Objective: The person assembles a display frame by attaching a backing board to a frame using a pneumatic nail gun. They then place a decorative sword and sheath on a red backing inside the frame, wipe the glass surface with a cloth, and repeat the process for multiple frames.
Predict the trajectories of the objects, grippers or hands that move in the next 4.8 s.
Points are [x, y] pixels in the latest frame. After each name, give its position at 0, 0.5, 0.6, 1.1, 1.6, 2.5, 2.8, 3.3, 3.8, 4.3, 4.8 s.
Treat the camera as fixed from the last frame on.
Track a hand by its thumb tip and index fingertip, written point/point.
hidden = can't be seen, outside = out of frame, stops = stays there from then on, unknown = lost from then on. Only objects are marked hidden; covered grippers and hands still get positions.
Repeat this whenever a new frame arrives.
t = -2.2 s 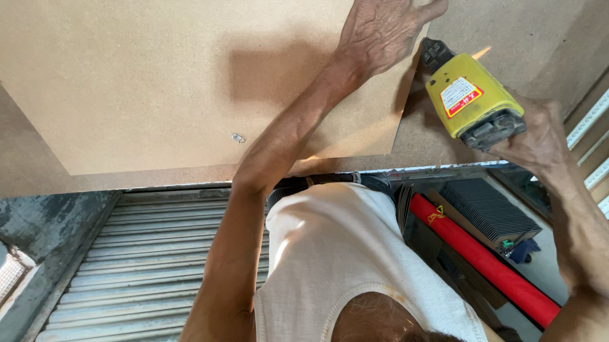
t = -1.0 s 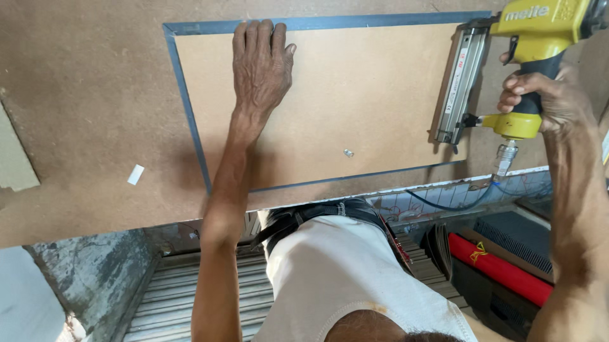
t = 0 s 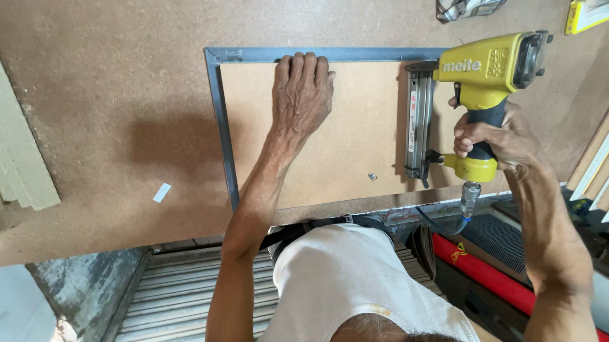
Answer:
yellow pneumatic nail gun: [476, 105] [479, 100] [479, 102] [427, 110] [327, 102] [288, 117] [281, 118] [275, 123] [288, 185] [279, 196] [284, 194]
left hand: [332, 73]/[322, 59] [332, 73]/[324, 61] [333, 73]/[324, 61] [292, 80]/[276, 63] [265, 77]/[248, 64] [239, 146]/[207, 125] [229, 149]/[208, 137] [240, 148]/[216, 135] [254, 206]/[231, 194] [256, 198]/[241, 187] [256, 197]/[246, 183]
right hand: [463, 134]/[457, 108] [466, 133]/[460, 104] [465, 136]/[461, 106] [417, 141]/[410, 112] [328, 144]/[316, 108] [305, 162]/[284, 133] [300, 156]/[293, 145] [296, 165]/[277, 134] [305, 220]/[288, 196] [296, 228]/[278, 201] [304, 228]/[285, 202]

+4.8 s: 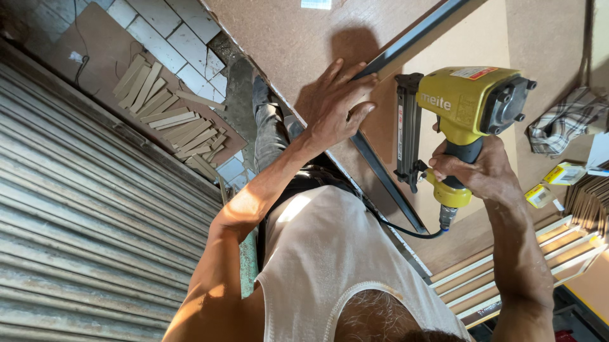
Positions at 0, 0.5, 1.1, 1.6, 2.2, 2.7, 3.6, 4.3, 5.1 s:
yellow pneumatic nail gun: [459, 128] [412, 160] [375, 149] [369, 181] [367, 195] [379, 195] [404, 220] [407, 219] [427, 209]
left hand: [375, 107]/[374, 88] [341, 96]/[364, 70] [322, 71]/[336, 48] [309, 72]/[330, 45] [348, 117]/[403, 111] [348, 112]/[402, 112] [357, 135]/[412, 124] [369, 148]/[413, 143] [366, 144]/[412, 131]
right hand: [436, 166]/[436, 134] [395, 193]/[396, 159] [355, 177]/[358, 148] [343, 201]/[350, 182] [354, 220]/[354, 203] [353, 214]/[363, 197] [380, 233]/[387, 222] [384, 231]/[391, 217] [412, 221]/[417, 206]

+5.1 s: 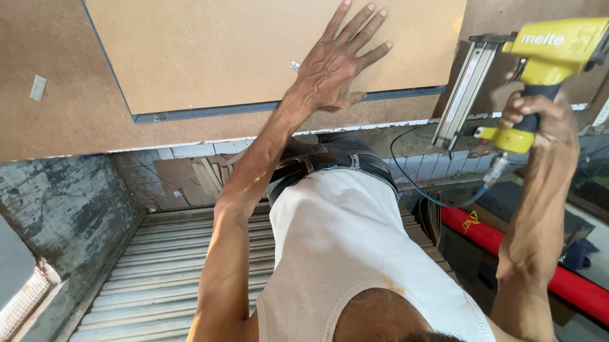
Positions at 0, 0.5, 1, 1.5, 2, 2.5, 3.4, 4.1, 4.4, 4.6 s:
yellow pneumatic nail gun: [528, 81] [573, 39] stops
sword display frame with backing board: [276, 43] [260, 16] outside [468, 28] outside outside hidden hidden hidden hidden
left hand: [364, 102]/[392, 44] [114, 12]/[43, 3] outside outside outside outside outside outside outside outside
right hand: [523, 108]/[516, 86] [449, 22]/[461, 10] [600, 38]/[593, 27] [529, 184]/[524, 183] outside outside outside unknown

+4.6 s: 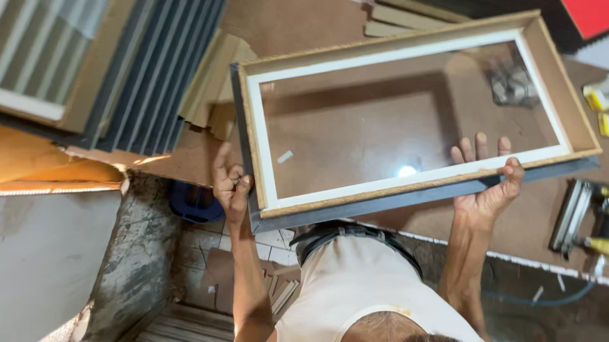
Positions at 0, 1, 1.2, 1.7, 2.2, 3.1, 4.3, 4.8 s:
empty glass-fronted display frame: [404, 119] [428, 157] [423, 159] [472, 125] [433, 183] [430, 173] stops
plaid cloth: [514, 85] [514, 85] [514, 85] [514, 85] [523, 95] [538, 111] [490, 183] [477, 199]
left hand: [247, 177]/[232, 151] [321, 111]/[308, 118] [328, 122]/[316, 130] [336, 82]/[328, 78] [275, 156]/[313, 143] [322, 150]/[317, 141] [458, 189]/[443, 169] [471, 185]/[456, 180]
right hand: [507, 165]/[503, 145] [548, 172]/[542, 172] [529, 173]/[531, 179] [606, 173]/outside [605, 211]/[571, 194] [545, 98]/[542, 92] [512, 187]/[504, 178] [494, 196]/[478, 175]

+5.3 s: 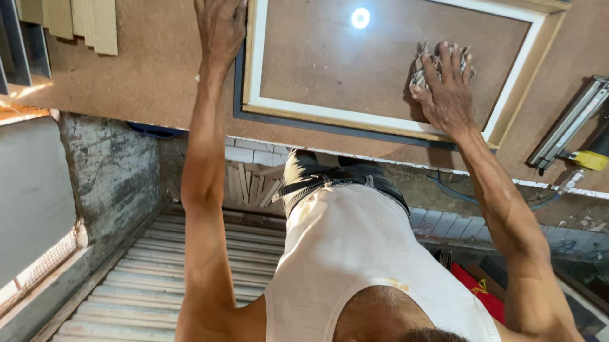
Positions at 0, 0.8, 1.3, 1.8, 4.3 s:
plaid cloth: [438, 68] [425, 56] [491, 51] [379, 31] [311, 37]
right hand: [412, 89]/[422, 56] [406, 76]/[434, 38] [477, 65]/[508, 44] [369, 48]/[399, 8] [316, 83]/[319, 38]

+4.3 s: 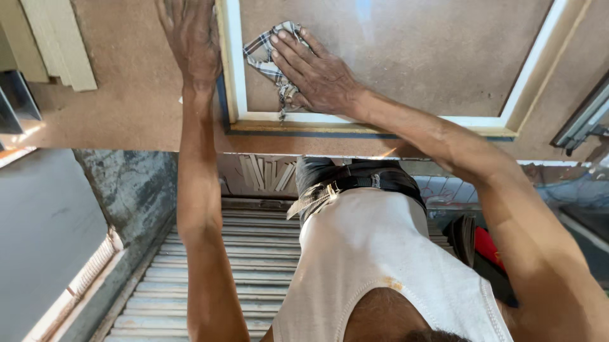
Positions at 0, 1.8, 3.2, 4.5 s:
empty glass-fronted display frame: [395, 48] [395, 48] [395, 48] [420, 31]
plaid cloth: [274, 62] [302, 108] [263, 67] hidden
left hand: [218, 14]/outside [205, 19]/[203, 1] [217, 20]/outside outside
right hand: [291, 102]/[286, 55] [326, 121]/[300, 103] [266, 93]/[253, 30] outside

